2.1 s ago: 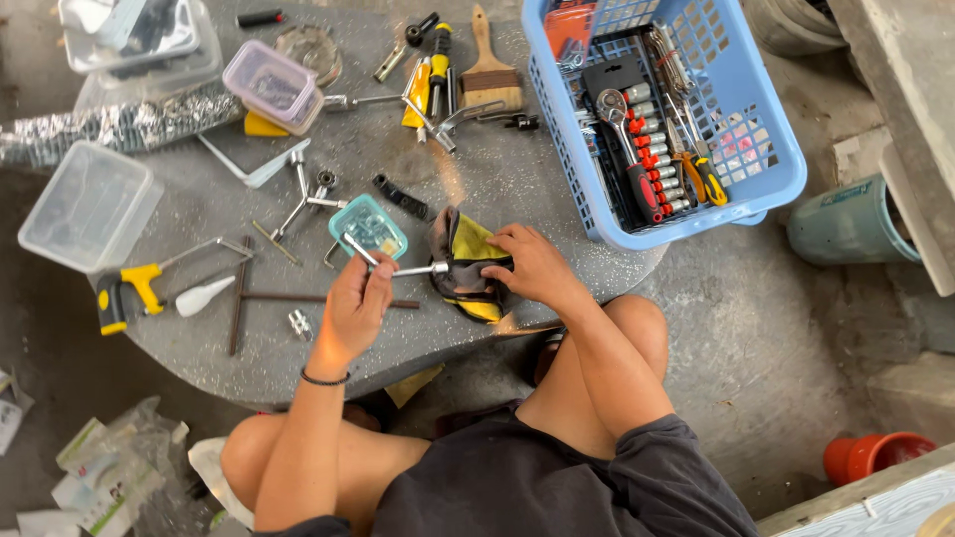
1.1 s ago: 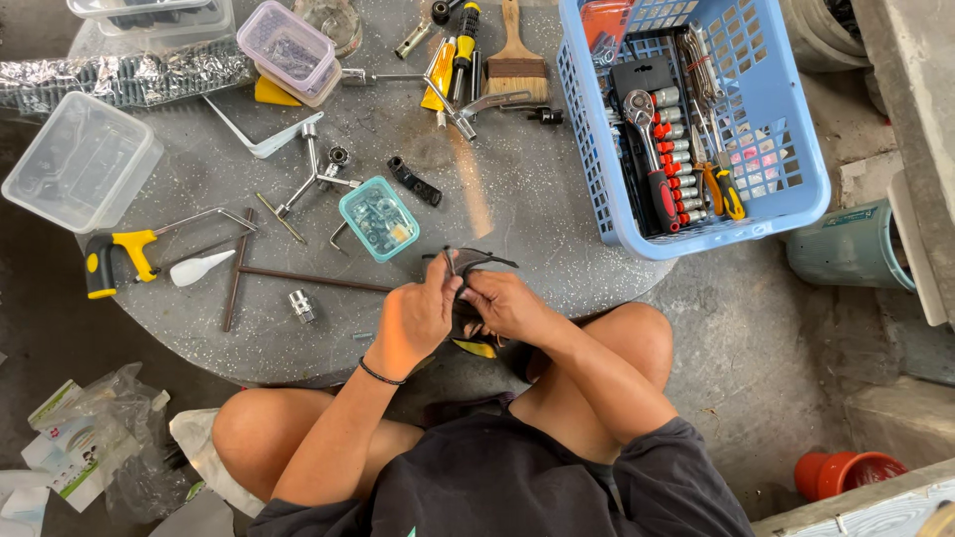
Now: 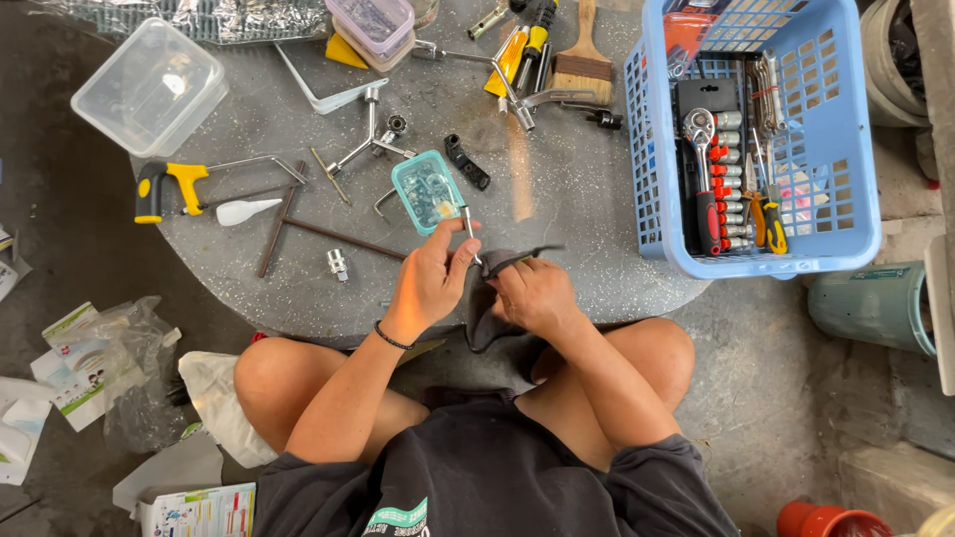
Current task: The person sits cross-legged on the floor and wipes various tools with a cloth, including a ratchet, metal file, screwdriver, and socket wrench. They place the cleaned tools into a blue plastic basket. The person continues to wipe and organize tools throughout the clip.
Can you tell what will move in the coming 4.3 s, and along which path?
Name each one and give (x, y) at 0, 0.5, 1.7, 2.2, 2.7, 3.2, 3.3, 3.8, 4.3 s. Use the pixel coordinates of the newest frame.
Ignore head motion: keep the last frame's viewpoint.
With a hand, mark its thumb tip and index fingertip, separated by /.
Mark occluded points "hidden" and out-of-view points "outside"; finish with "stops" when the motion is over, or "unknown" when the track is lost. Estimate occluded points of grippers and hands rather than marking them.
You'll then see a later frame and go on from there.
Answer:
gray and yellow cloth: (489, 298) (521, 282) (507, 307) (521, 284) (537, 272) (533, 275) (527, 280) (509, 334) (512, 318)
small chrome Y-shaped socket wrench: (473, 254) (468, 255) (509, 252) (518, 265) (501, 250) (495, 257) (504, 264) (486, 259) (501, 264)
left hand: (475, 245)/(474, 227) (471, 242)/(471, 219) (507, 264)/(502, 246) (514, 271)/(515, 264) (501, 257)/(499, 250) (491, 260)/(487, 254) (501, 266)/(497, 262) (488, 261)/(480, 255) (504, 271)/(496, 268)
right hand: (493, 280)/(508, 279) (569, 237)/(550, 234) (513, 263)/(510, 255) (530, 263)/(527, 255) (560, 248)/(560, 238) (549, 260)/(541, 246) (515, 275)/(515, 264) (519, 292)/(500, 289) (508, 278)/(510, 268)

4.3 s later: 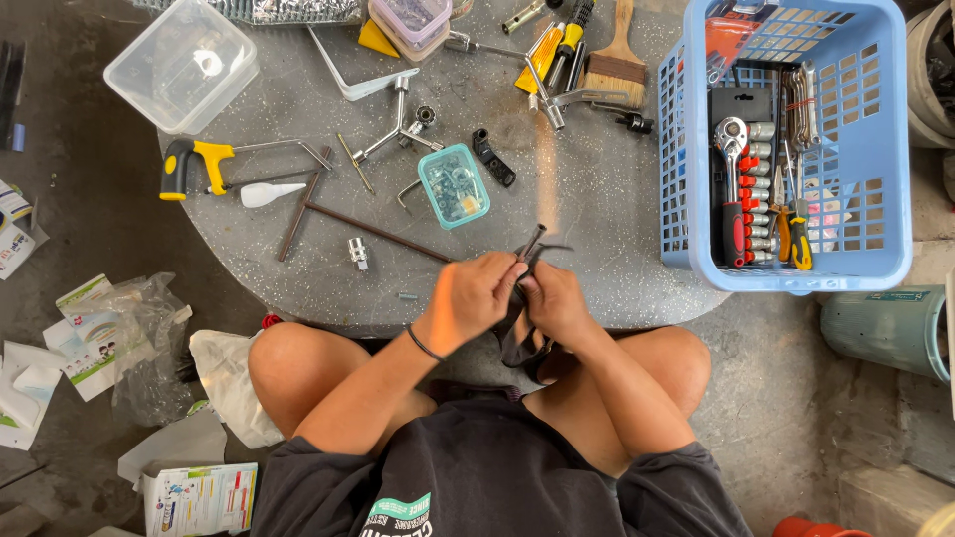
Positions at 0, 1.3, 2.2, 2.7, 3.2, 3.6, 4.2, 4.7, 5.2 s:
gray and yellow cloth: (524, 316) (518, 305) (526, 287) (545, 282) (629, 259) (622, 263) (623, 266) (602, 275) (507, 367)
small chrome Y-shaped socket wrench: (521, 261) (496, 247) (513, 269) (529, 287) (515, 250) (521, 247) (539, 273) stops
medium chrome Y-shaped socket wrench: (400, 130) (400, 130) (400, 130) (400, 130) (400, 130) (400, 130) (400, 130) (419, 144) (536, 328)
left hand: (524, 268)/(515, 264) (498, 246)/(497, 245) (512, 280)/(503, 279) (535, 294)/(521, 292) (515, 255)/(510, 252) (519, 255)/(511, 251) (396, 137)/(389, 126) (408, 182)/(428, 186) (521, 371)/(524, 363)
right hand: (523, 276)/(525, 265) (550, 281)/(548, 266) (526, 268)/(527, 261) (562, 252)/(559, 247) (712, 243)/(689, 211) (690, 240)/(674, 220) (680, 234)/(663, 225) (663, 250)/(633, 226) (544, 314)/(534, 319)

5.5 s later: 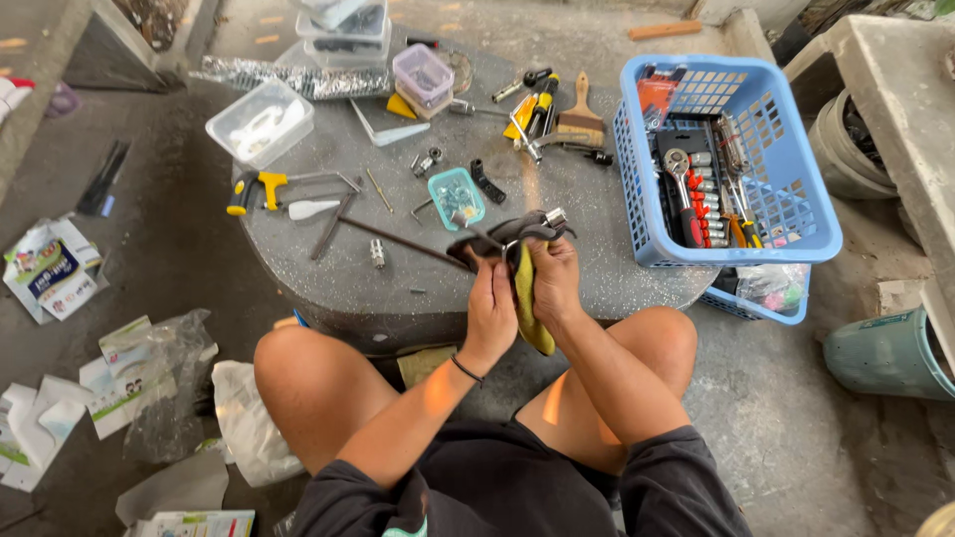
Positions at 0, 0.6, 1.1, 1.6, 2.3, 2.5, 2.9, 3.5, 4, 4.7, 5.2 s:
gray and yellow cloth: (525, 274) (529, 241) (529, 263) (537, 263) (540, 272) (543, 289) (573, 247) (542, 272) (541, 289) (535, 281) (533, 261)
medium chrome Y-shaped socket wrench: (504, 248) (521, 221) (506, 227) (518, 237) (518, 248) (523, 239) (502, 229) (519, 239) (530, 239) (523, 242) (507, 232)
left hand: (500, 268)/(511, 268) (512, 234)/(507, 227) (497, 227)/(507, 251) (516, 243)/(515, 247) (516, 251)/(512, 264) (522, 241)/(511, 246) (501, 236)/(499, 237) (512, 240)/(516, 232) (531, 246)/(527, 238) (522, 241)/(522, 233) (509, 239)/(505, 210)
right hand: (531, 234)/(527, 235) (555, 211)/(541, 213) (541, 226)/(544, 217) (562, 216)/(554, 224) (562, 241)/(555, 243) (575, 232)/(559, 243) (588, 228)/(578, 227) (537, 262)/(534, 255) (548, 245)/(535, 242) (552, 240)/(541, 245) (531, 243)/(536, 234)

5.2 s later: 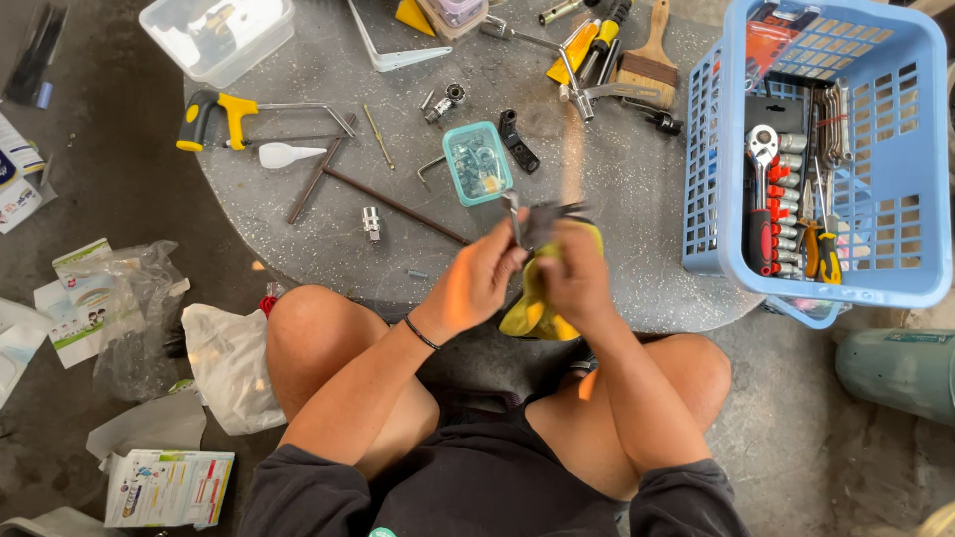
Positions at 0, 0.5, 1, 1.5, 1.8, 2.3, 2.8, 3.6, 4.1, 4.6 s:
gray and yellow cloth: (546, 276) (532, 335) (576, 277) (539, 290) (546, 270) (557, 274) (550, 298) (553, 284) (674, 260) (671, 264)
medium chrome Y-shaped socket wrench: (519, 239) (526, 260) (518, 261) (536, 269) (528, 251) (547, 270) (521, 270) (516, 255) (534, 245) (531, 237)
left hand: (521, 252)/(522, 210) (525, 274)/(538, 246) (518, 255)/(532, 262) (527, 276)/(531, 280) (534, 257)/(530, 245) (551, 283)/(551, 274) (521, 278)/(515, 271) (525, 257)/(523, 245) (528, 255)/(543, 243) (531, 247)/(543, 229)
right hand: (549, 253)/(557, 239) (535, 270)/(534, 275) (651, 222)/(626, 222) (549, 263)/(546, 249) (547, 262)/(552, 243) (595, 238)/(590, 225) (572, 234)/(555, 240) (580, 230)/(568, 231) (781, 238)/(767, 231) (770, 227)/(752, 217)

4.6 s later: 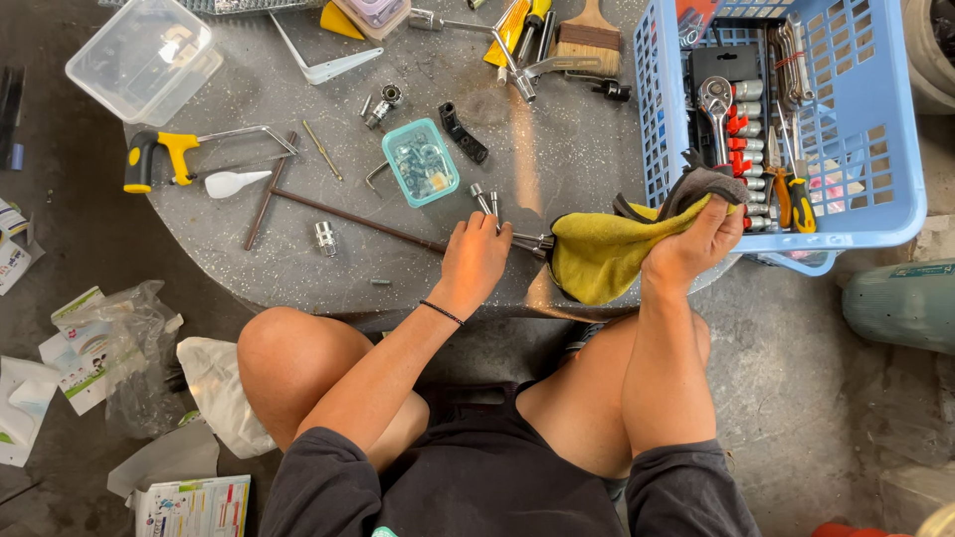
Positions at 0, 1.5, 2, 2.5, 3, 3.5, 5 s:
gray and yellow cloth: (639, 242) (602, 221) (590, 212) (520, 269) (538, 256) (525, 272) (540, 302)
large three-way wrench with attached sockets: (494, 31) (496, 12) (541, 94) (553, 237) (524, 251) (486, 265) (461, 308)
left hand: (496, 242)/(506, 223) (527, 63)/(499, 71) (487, 160)/(504, 188) (499, 269)/(490, 236) (501, 246)/(510, 250) (468, 230)/(486, 254) (503, 313)/(480, 307)
right hand: (731, 191)/(713, 182) (650, 170)/(640, 161) (651, 170)/(628, 155) (553, 223)/(535, 221) (571, 211)/(557, 209) (521, 251)/(515, 245) (525, 257)/(520, 280)

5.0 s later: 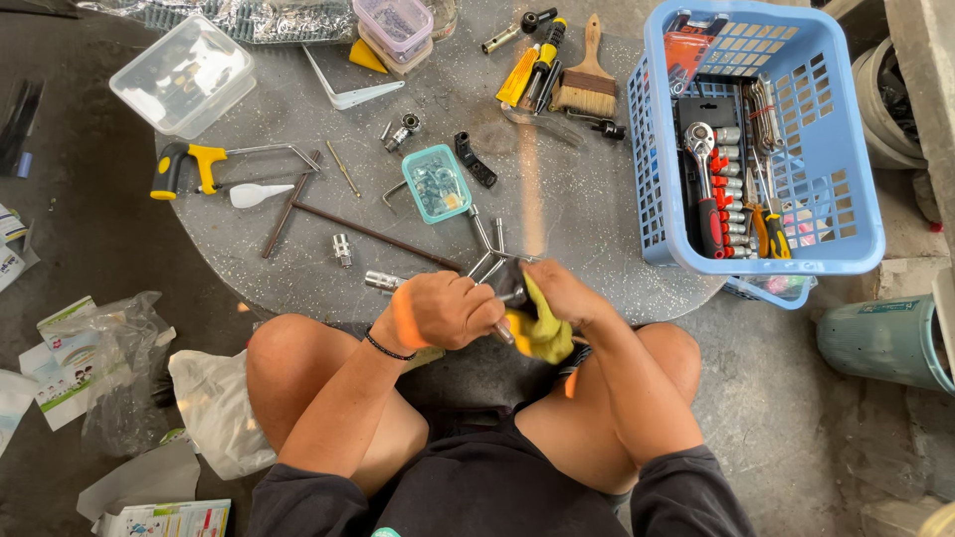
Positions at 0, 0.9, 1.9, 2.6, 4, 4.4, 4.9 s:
gray and yellow cloth: (534, 313) (542, 305) (515, 271) (507, 296) (484, 298) (503, 332) (538, 293)
large three-way wrench with attached sockets: (470, 303) (477, 277) (492, 266) (510, 256) (425, 239) (428, 242) (419, 233)
left hand: (504, 315)/(484, 308) (472, 263)/(472, 267) (479, 247)/(503, 252) (489, 261)/(511, 256) (415, 214)/(420, 219) (421, 222)/(435, 226) (408, 217)/(413, 214)
right hand: (520, 272)/(516, 293) (582, 243)/(547, 248) (508, 270)/(496, 264) (518, 272)/(503, 260) (505, 289)/(502, 261) (525, 307)/(501, 292) (553, 257)/(539, 256)

